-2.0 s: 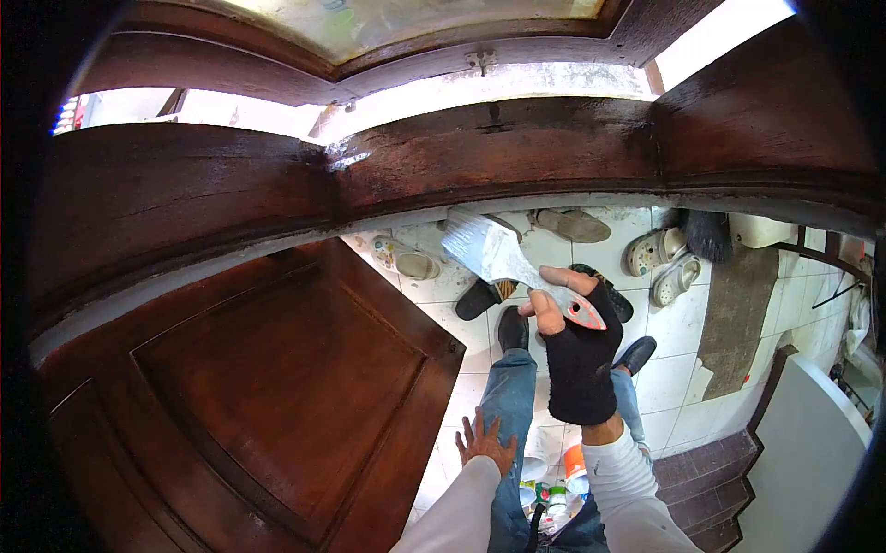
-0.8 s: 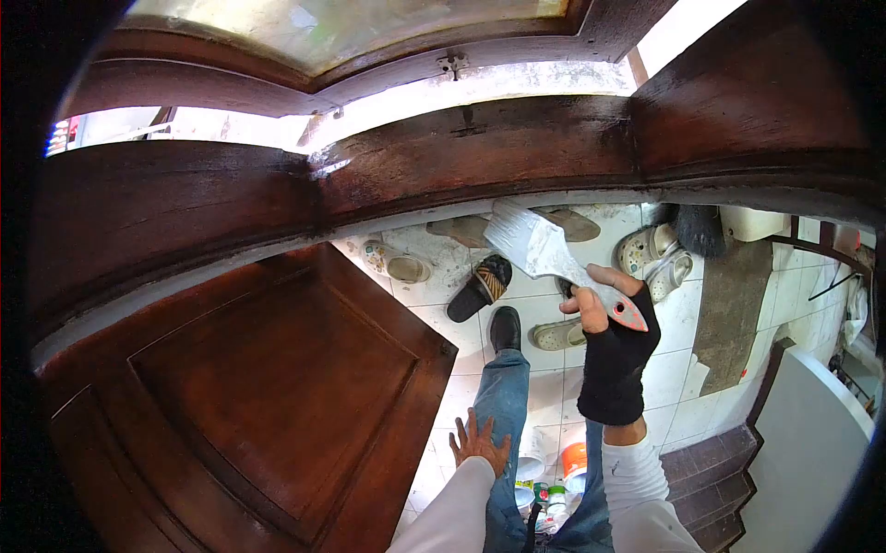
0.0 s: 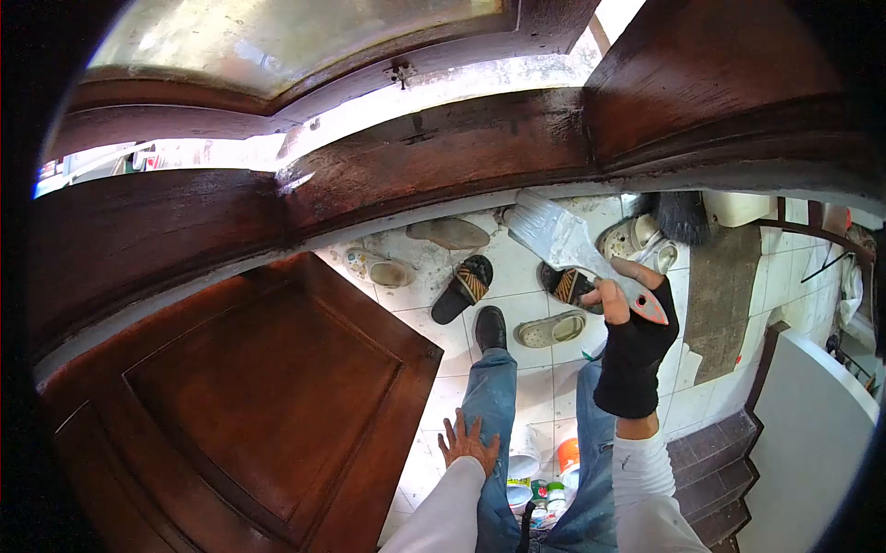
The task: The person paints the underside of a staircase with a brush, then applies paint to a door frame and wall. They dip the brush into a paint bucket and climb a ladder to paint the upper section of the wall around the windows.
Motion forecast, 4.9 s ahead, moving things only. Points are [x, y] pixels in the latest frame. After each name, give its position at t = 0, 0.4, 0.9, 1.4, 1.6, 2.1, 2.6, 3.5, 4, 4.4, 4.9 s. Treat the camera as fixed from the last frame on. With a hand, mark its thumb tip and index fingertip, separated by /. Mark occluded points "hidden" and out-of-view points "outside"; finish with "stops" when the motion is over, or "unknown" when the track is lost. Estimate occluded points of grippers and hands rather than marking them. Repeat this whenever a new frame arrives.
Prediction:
flat paintbrush with red-tipped handle: [579, 252] [614, 249] [652, 250] [564, 311] [457, 318] [335, 305] [310, 297] [325, 300] [319, 298] [318, 297] [327, 294]
right hand: [607, 283]/[615, 264] [639, 281]/[649, 263] [671, 286]/[679, 270] [590, 344]/[599, 321] [497, 343]/[494, 323] [363, 327]/[365, 306] [324, 322]/[331, 297] [342, 325]/[345, 298] [336, 322]/[340, 297] [334, 320]/[338, 293] [346, 322]/[349, 296]

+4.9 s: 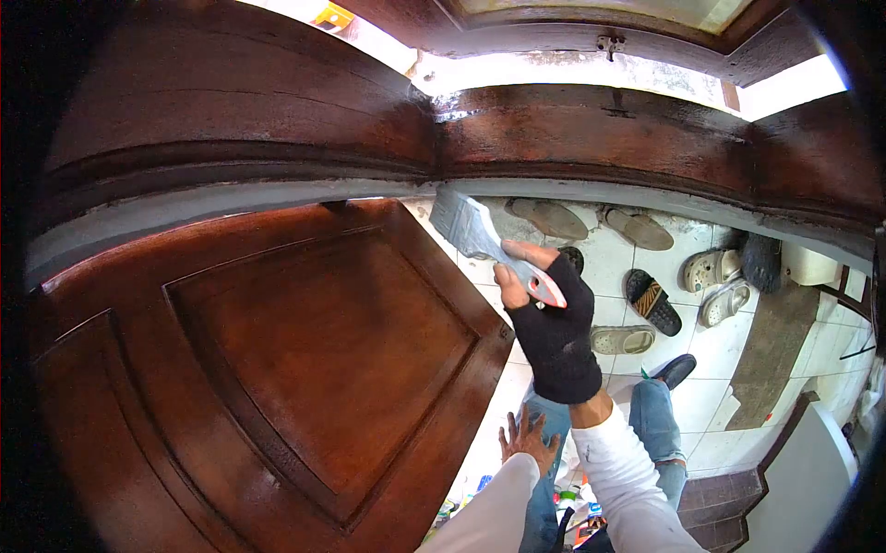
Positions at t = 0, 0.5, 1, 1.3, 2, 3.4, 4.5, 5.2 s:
flat paintbrush with red-tipped handle: [487, 243] [583, 331] [663, 341] [727, 309] [737, 250] [754, 270] [835, 302] [803, 286]
left hand: [555, 439]/[541, 414] [558, 437]/[542, 416] [569, 443]/[554, 418] [576, 446]/[563, 420] [575, 447]/[562, 422] [592, 444]/[573, 420] [588, 451]/[568, 426] [593, 451]/[572, 427]
right hand: [502, 279]/[512, 252] [624, 366]/[612, 346] [657, 374]/[667, 362] [720, 332]/[727, 325] [734, 262]/[736, 262] [746, 290]/[755, 282] [825, 325]/[838, 306] [798, 303]/[802, 296]

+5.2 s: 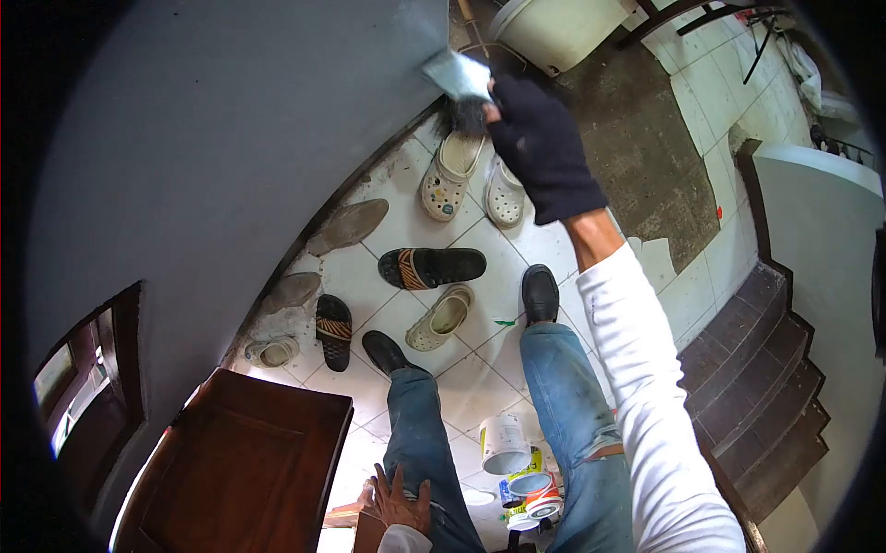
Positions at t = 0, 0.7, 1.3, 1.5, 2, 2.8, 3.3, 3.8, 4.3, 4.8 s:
flat paintbrush with red-tipped handle: [467, 80] outside hidden hidden [95, 136] [135, 70] hidden hidden [149, 173] hidden
right hand: [487, 109]/[490, 90] [489, 9]/outside unknown

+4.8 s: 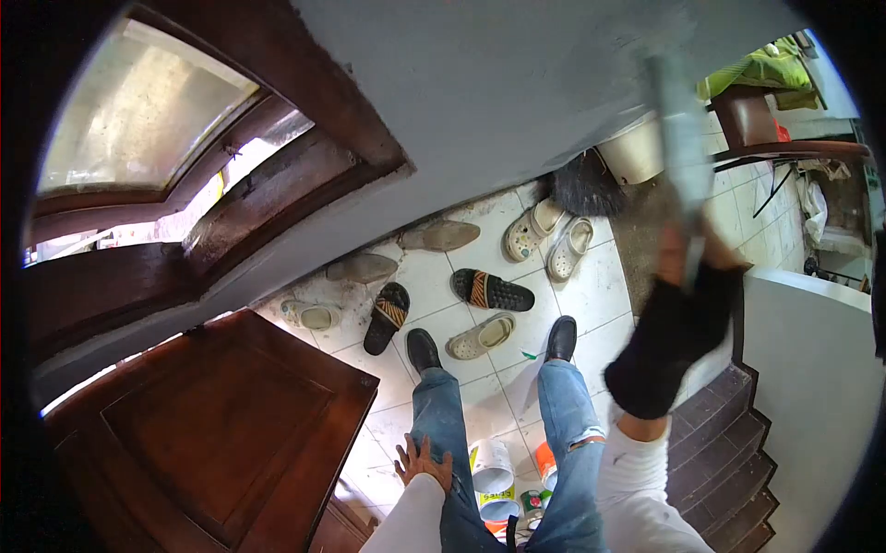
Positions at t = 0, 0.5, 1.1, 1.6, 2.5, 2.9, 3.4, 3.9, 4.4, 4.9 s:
flat paintbrush with red-tipped handle: [684, 159] [416, 211] [429, 225] [424, 220] [420, 220] [514, 309] [583, 410] outside outside outside
right hand: [654, 231]/[676, 210] [427, 248]/[430, 234] [438, 260]/[442, 249] [433, 253]/[436, 241] [432, 264]/[439, 248] [520, 352]/[534, 333] [632, 434]/[630, 424] outside outside outside

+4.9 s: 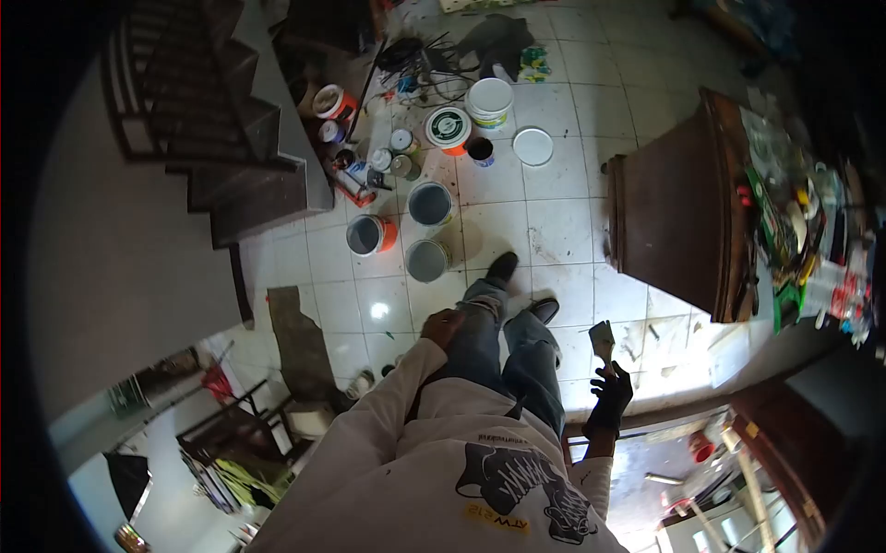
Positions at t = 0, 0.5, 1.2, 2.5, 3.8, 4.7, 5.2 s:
flat paintbrush with red-tipped handle: [604, 347] [580, 284] [503, 212] [396, 208] [658, 393] [663, 482] [680, 509]
white bucket of light grey paint: [429, 259] [429, 259] [429, 259] [402, 222] [656, 379] [655, 473] [666, 509]
left hand: [464, 316]/[461, 314] [410, 326]/[414, 330] [442, 282]/[441, 291] [379, 260]/[367, 225] [649, 362]/[660, 351] [671, 470]/[682, 459] [683, 505]/[689, 498]
right hand: [611, 367]/[613, 359] [590, 299]/[596, 293] [509, 208]/[519, 206] [407, 231]/[411, 213] [653, 392]/[661, 390] [660, 484]/[661, 483] [674, 514]/[673, 514]

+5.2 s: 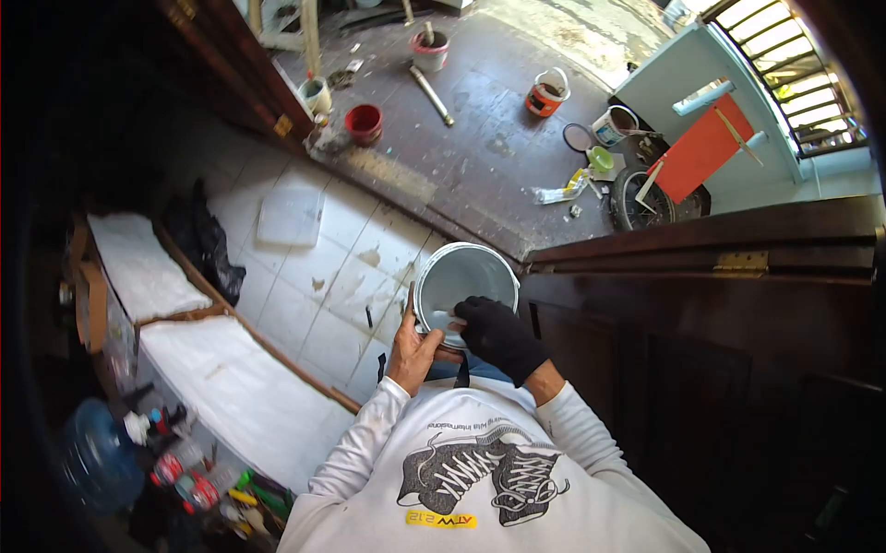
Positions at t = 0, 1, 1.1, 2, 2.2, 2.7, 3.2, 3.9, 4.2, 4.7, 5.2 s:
flat paintbrush with red-tipped handle: [446, 321] outside outside outside outside outside outside outside outside outside outside
white bucket of light grey paint: [465, 292] [530, 30] [532, 15] outside outside outside outside outside outside outside outside
left hand: [439, 336]/[420, 292] [522, 24]/[490, 13] [525, 10]/[494, 1] outside outside outside outside outside outside outside outside
right hand: [460, 323]/[461, 313] outside outside outside outside outside outside outside outside outside outside

